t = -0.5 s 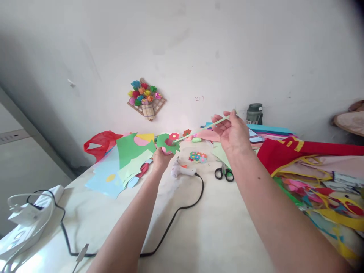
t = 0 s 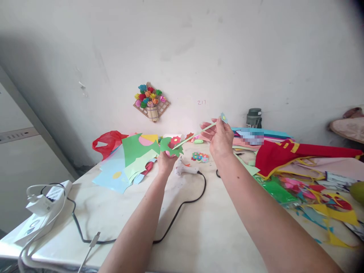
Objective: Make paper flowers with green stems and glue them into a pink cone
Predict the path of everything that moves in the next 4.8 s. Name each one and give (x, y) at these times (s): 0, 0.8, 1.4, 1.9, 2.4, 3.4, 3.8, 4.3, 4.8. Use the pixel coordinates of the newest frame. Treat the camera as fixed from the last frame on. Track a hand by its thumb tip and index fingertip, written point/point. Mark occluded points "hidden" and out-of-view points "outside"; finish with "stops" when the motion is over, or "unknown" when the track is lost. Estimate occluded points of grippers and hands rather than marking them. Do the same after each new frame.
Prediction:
light blue paper flower with green stem: (206, 129) (188, 129) (179, 126) (180, 128) (181, 130) (179, 134) (178, 136) (190, 140) (187, 139)
pink paper cone with green leafy collar: (170, 150) (172, 153) (172, 155) (174, 153) (173, 153) (168, 159) (169, 162) (174, 163) (174, 165)
left hand: (177, 155)/(170, 151) (179, 157)/(171, 152) (180, 158)/(172, 155) (183, 157)/(177, 154) (181, 156)/(176, 155) (172, 155)/(173, 152) (174, 158)/(175, 157) (180, 165)/(182, 165) (181, 166)/(183, 162)
right hand: (221, 116)/(213, 120) (189, 119)/(185, 125) (178, 117)/(178, 123) (177, 121)/(180, 127) (176, 130)/(185, 135) unknown

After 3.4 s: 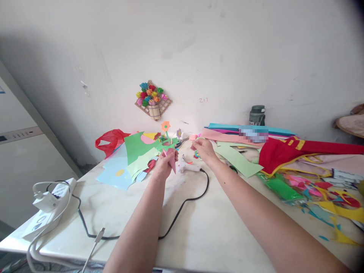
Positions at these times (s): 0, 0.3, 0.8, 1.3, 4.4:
light blue paper flower with green stem: (181, 132) (180, 134) (193, 138) (189, 136) (192, 133)
pink paper cone with green leafy collar: (171, 157) (172, 159) (176, 160) (177, 162) (175, 150)
left hand: (174, 152)/(175, 150) (177, 156)/(178, 155) (182, 162)/(184, 162) (184, 163)/(185, 160) (184, 155)/(180, 152)

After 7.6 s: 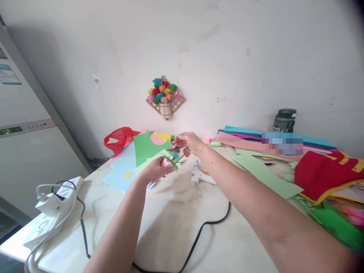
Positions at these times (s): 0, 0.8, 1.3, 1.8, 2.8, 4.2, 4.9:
light blue paper flower with green stem: (173, 144) (171, 154) (171, 154) (171, 154) hidden (188, 147) (181, 142)
pink paper cone with green leafy collar: hidden (163, 172) (163, 172) (163, 172) hidden (178, 168) (174, 166)
right hand: (177, 137)/(177, 140) (171, 141)/(171, 143) (173, 144)/(173, 147) (182, 147)/(182, 147) (192, 146)/(191, 148) (194, 147)/(191, 145) (196, 146)/(197, 142)

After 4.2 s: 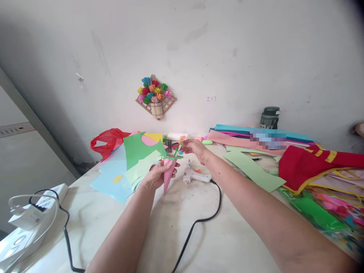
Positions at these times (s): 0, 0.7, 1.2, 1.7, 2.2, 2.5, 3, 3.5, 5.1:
light blue paper flower with green stem: (179, 147) (171, 142) (177, 143) (177, 144) (176, 144) (175, 144) (175, 144) (181, 145) (162, 139)
pink paper cone with green leafy collar: (168, 169) (164, 167) (166, 167) (166, 168) (165, 168) (164, 168) (162, 167) (163, 169) (163, 153)
left hand: (171, 164)/(176, 164) (162, 162)/(169, 159) (165, 164)/(172, 161) (165, 164)/(172, 162) (165, 164)/(171, 161) (162, 163)/(169, 159) (162, 162)/(167, 158) (162, 164)/(169, 162) (172, 157)/(165, 157)
right hand: (184, 147)/(181, 145) (187, 145)/(188, 142) (182, 141)/(182, 140) (186, 141)/(182, 142) (183, 145)/(184, 144) (184, 144)/(183, 143) (189, 135)/(191, 142) (195, 130)/(195, 132) (209, 144)/(208, 146)

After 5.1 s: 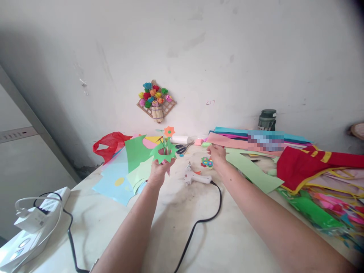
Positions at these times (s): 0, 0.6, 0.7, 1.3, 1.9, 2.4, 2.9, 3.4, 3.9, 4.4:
light blue paper flower with green stem: (164, 142) (173, 139) (174, 139) (190, 139) (187, 145) (187, 144) (193, 148) (192, 152) (192, 154) (179, 153)
pink paper cone with green leafy collar: (164, 155) (167, 157) (167, 157) (173, 165) (185, 167) (181, 169) (183, 172) (177, 176) (176, 179) (175, 180)
right hand: (209, 146)/(208, 148) (185, 151)/(182, 155) (186, 151)/(182, 154) (183, 168)/(183, 168) (182, 176)/(185, 175) (195, 176)/(192, 170) (204, 160)/(208, 167) (201, 168)/(203, 166) (198, 168)/(199, 172) (197, 167)/(188, 166)

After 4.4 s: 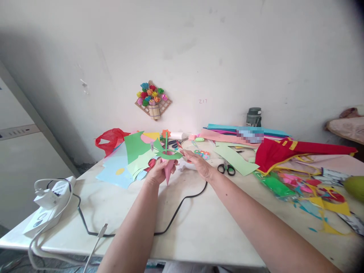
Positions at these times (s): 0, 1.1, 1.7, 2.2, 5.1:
light blue paper flower with green stem: (171, 143) (177, 143) (183, 142) (186, 135) hidden
pink paper cone with green leafy collar: (168, 165) (172, 166) (172, 165) (170, 164) (182, 154)
left hand: (168, 162)/(174, 159) (175, 165)/(180, 164) (177, 164)/(180, 166) (175, 158)/(180, 160) (179, 161)/(178, 153)
right hand: (185, 152)/(178, 153) (174, 156)/(169, 162) (171, 154)/(171, 155) (173, 142)/(172, 142) (196, 152)/(192, 155)

